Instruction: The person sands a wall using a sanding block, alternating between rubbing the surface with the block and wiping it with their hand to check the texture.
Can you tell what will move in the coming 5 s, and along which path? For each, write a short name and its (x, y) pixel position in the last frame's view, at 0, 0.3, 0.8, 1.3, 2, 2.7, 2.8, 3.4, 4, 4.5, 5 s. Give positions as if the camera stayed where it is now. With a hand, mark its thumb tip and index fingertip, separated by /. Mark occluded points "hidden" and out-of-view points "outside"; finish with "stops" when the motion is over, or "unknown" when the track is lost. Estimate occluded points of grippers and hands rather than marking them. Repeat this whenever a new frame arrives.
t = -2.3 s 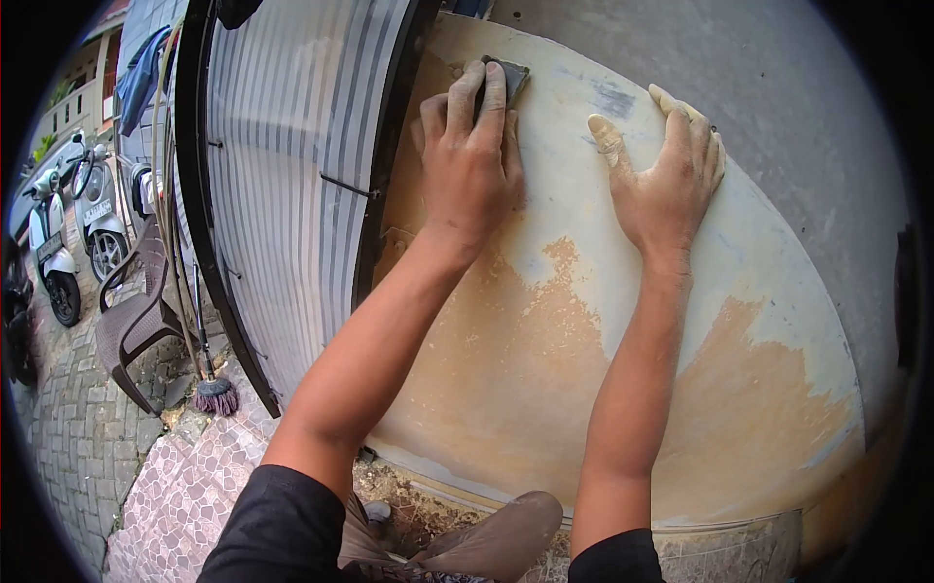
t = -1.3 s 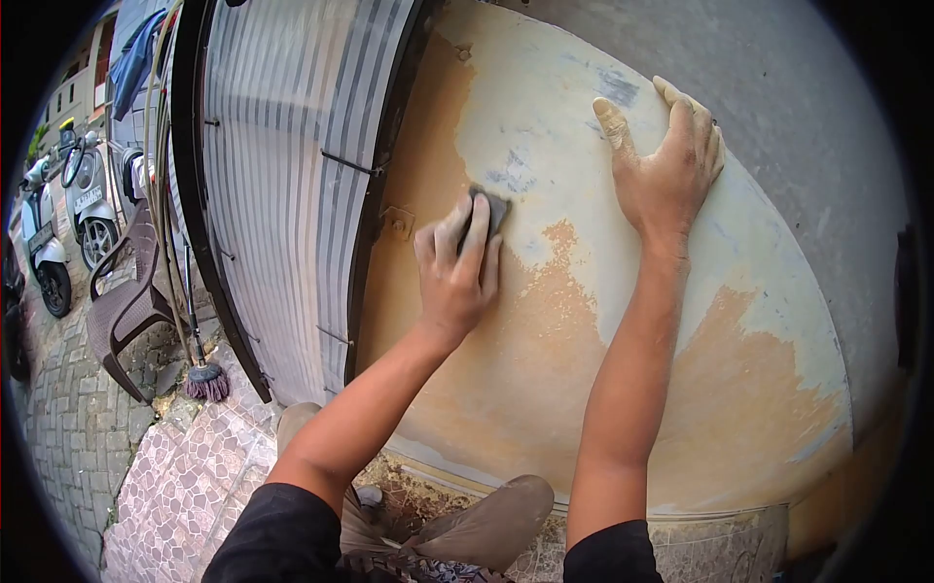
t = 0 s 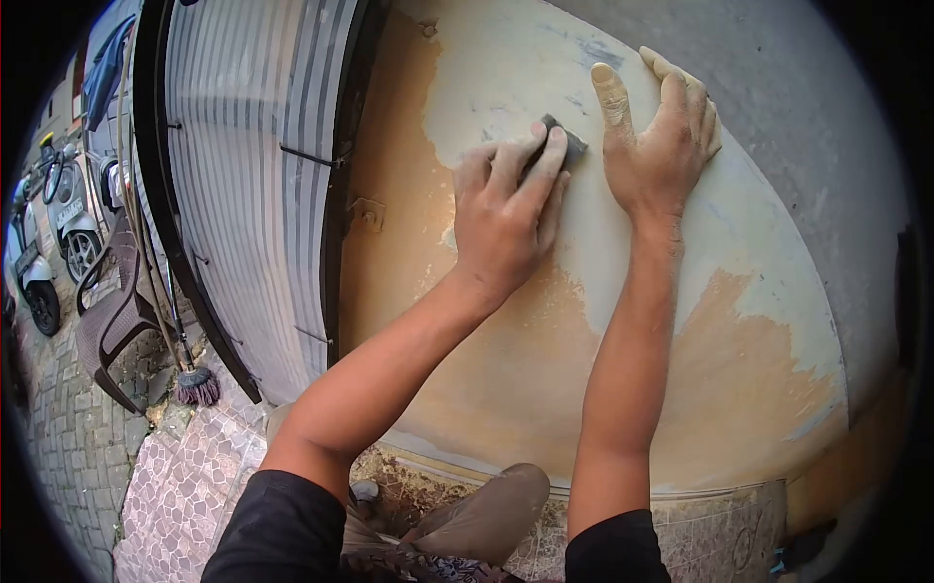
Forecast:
wooden sanding block with dark sandpaper: (549, 154) (538, 213) (524, 176) (473, 174) (489, 307) (437, 233) (437, 202) (467, 288) (477, 277) (473, 231) (447, 172)
left hand: (553, 204)/(566, 164) (529, 245)/(554, 215) (526, 213)/(540, 176) (485, 209)/(486, 171) (481, 311)/(494, 291) (456, 258)/(446, 228) (457, 234)/(445, 202) (457, 292)/(462, 270) (475, 288)/(483, 264) (473, 253)/(483, 227) (468, 204)/(474, 173)
right hand: (587, 79)/(646, 58) (620, 110)/(657, 77) (609, 92)/(658, 68) (608, 92)/(659, 70) (611, 87)/(659, 68) (611, 85)/(659, 72) (612, 84)/(659, 72) (612, 77)/(658, 71) (607, 79)/(659, 69) stops

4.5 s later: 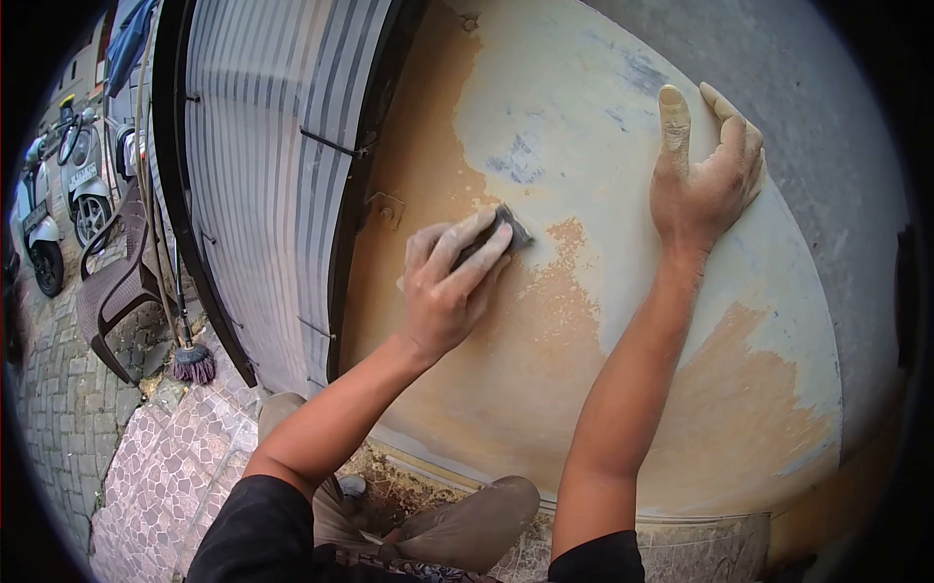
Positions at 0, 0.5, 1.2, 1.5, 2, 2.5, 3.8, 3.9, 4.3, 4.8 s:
wooden sanding block with dark sandpaper: (495, 239) (475, 175) (489, 240) (510, 111) (480, 107) (470, 174) (491, 171) (476, 260) (431, 376) (447, 424)
left hand: (492, 262)/(506, 236) (493, 211)/(503, 179) (493, 249)/(503, 221) (517, 143)/(521, 105) (485, 144)/(494, 101) (467, 207)/(479, 162) (483, 218)/(498, 170) (466, 282)/(484, 246) (423, 361)/(428, 317) (448, 425)/(447, 389)
right hand: (653, 99)/(699, 93) (652, 103)/(703, 96) (655, 96)/(703, 94) (655, 101)/(704, 97) (658, 100)/(705, 97) (653, 96)/(702, 96) (654, 103)/(701, 97) (653, 101)/(701, 94) (600, 203)/(658, 180) (490, 389)/(448, 360)

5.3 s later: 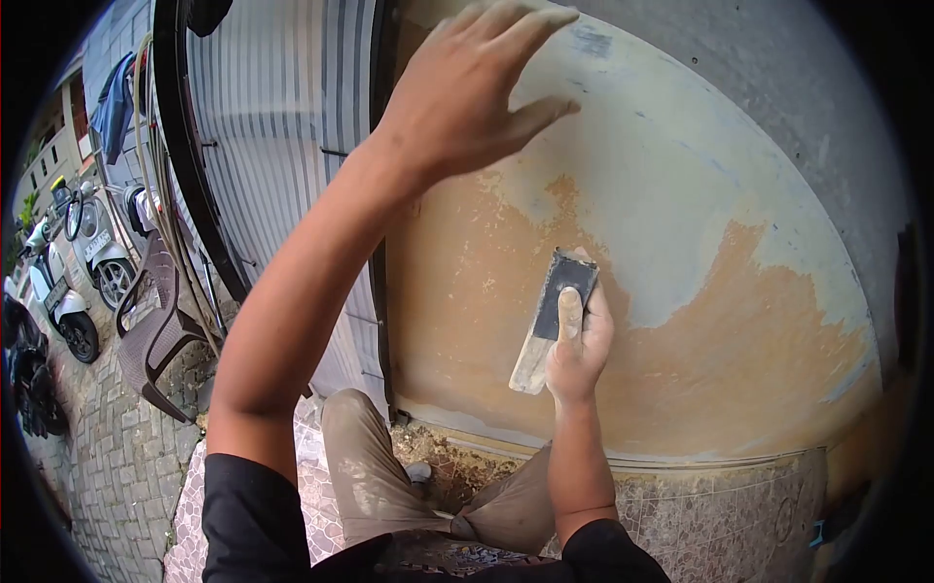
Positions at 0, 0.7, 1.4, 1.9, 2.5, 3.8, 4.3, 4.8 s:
wooden sanding block with dark sandpaper: (553, 318) (543, 234) (530, 144) (526, 160) (528, 237) (518, 218) (480, 207) (451, 215)
left hand: (565, 112)/(574, 26) (535, 7)/outside (530, 6)/outside (532, 12)/outside (534, 20)/outside (527, 22)/outside (521, 20)/outside (532, 23)/outside
right hand: (570, 287)/(569, 257) (530, 221)/(543, 208) (523, 143)/(528, 128) (520, 169)/(524, 153) (523, 216)/(529, 212) (513, 205)/(522, 191) (481, 201)/(483, 189) (444, 221)/(450, 210)

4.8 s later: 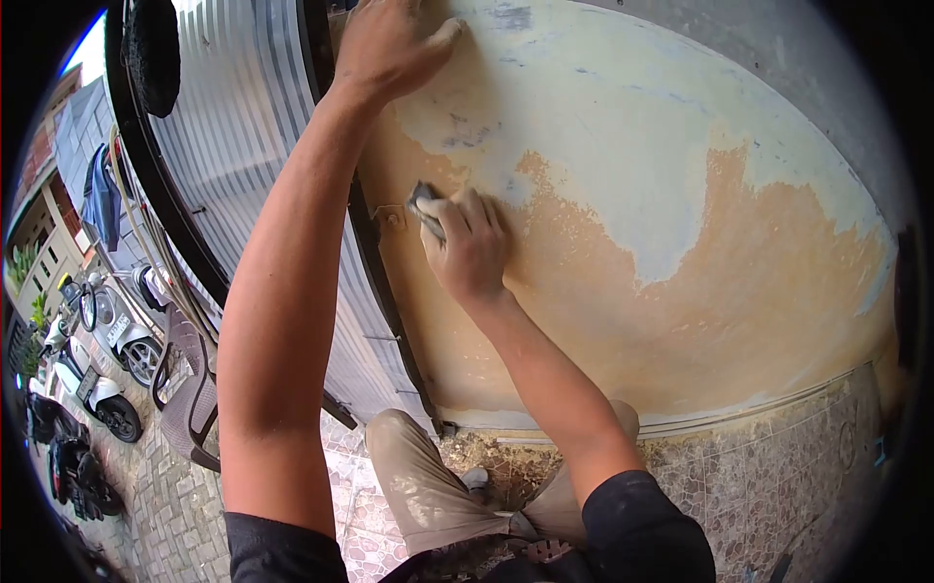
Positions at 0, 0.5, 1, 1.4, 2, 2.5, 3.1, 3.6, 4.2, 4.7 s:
wooden sanding block with dark sandpaper: (432, 219) (523, 432) (509, 447) (510, 447) (512, 446) (514, 449) (567, 354) (552, 164) (545, 109) (536, 360)
left hand: (448, 19)/outside (511, 118)/(486, 63) (558, 272)/(582, 232) (560, 189)/(549, 125) (464, 107)/(397, 63) (491, 151)/(440, 84) (518, 55)/outside (496, 21)/outside (493, 21)/outside (491, 43)/(482, 0)
right hand: (428, 226)/(429, 214) (517, 406)/(514, 401) (503, 426)/(507, 420) (504, 424)/(510, 419) (509, 425)/(515, 420) (508, 427)/(514, 421) (565, 326)/(574, 316) (539, 156)/(552, 139) (533, 111)/(544, 98) (532, 331)/(546, 320)

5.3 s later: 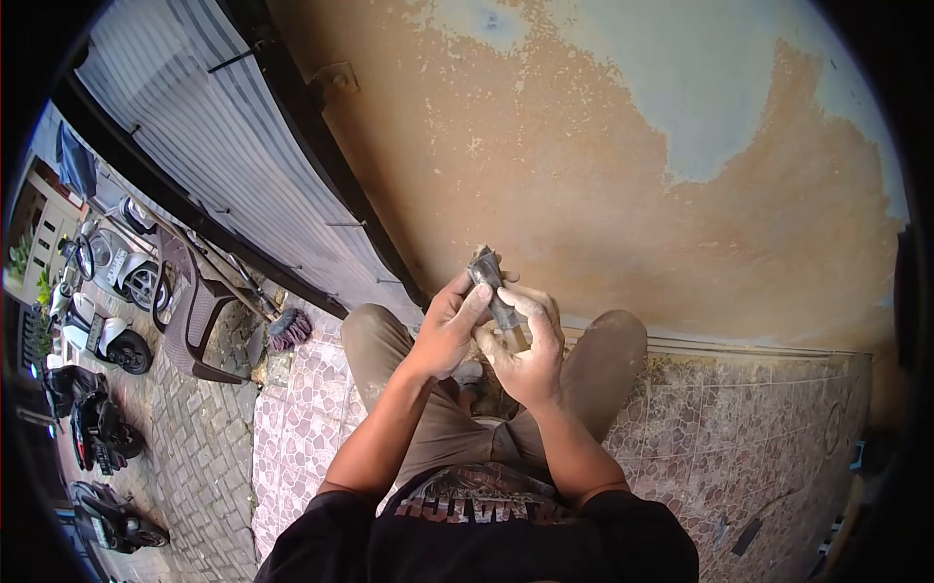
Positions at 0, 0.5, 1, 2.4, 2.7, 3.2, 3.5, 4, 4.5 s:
wooden sanding block with dark sandpaper: (499, 302) (487, 309) (489, 321) (487, 326) (478, 319) (485, 315) (491, 320) (518, 317) (537, 324)
left hand: (490, 290)/(502, 262) (471, 293)/(485, 255) (467, 280)/(473, 242) (478, 291)/(477, 260) (468, 285)/(467, 256) (485, 309)/(488, 261) (492, 310)/(496, 267) (491, 295)/(493, 258) (513, 308)/(524, 272)
right hand: (483, 325)/(508, 293) (485, 348)/(510, 324) (493, 346)/(520, 318) (513, 354)/(529, 321) (471, 354)/(489, 322) (476, 351)/(493, 335) (481, 346)/(500, 324) (550, 316)/(513, 295) (569, 321)/(537, 291)

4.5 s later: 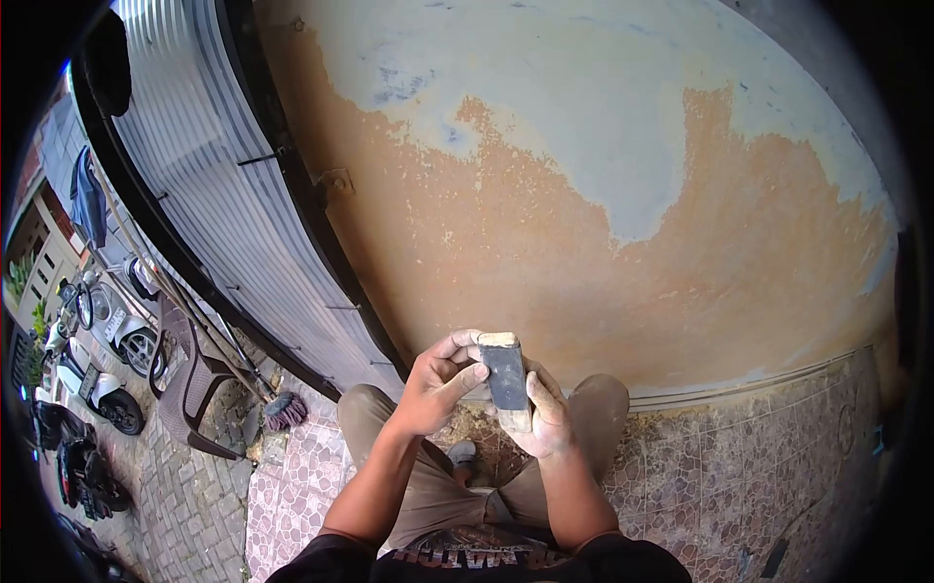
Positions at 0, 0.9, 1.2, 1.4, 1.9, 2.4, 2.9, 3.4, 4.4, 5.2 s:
wooden sanding block with dark sandpaper: (506, 380) (521, 380) (518, 380) (515, 381) (567, 239) (497, 93) (498, 46) (495, 26) (500, 66) (541, 179)
left hand: (483, 367)/(491, 338) (522, 214)/(494, 137) (495, 178)/(426, 110) (498, 192)/(465, 110) outside outside outside outside stops
right hand: (535, 375)/(506, 354) (533, 372)/(521, 361) (529, 374)/(516, 364) (525, 374)/(514, 366) (551, 246)/(581, 216) (480, 112)/(508, 70) (469, 76)/(513, 25) (465, 66)/(501, 11) (467, 90)/(514, 49) (518, 170)/(558, 145)

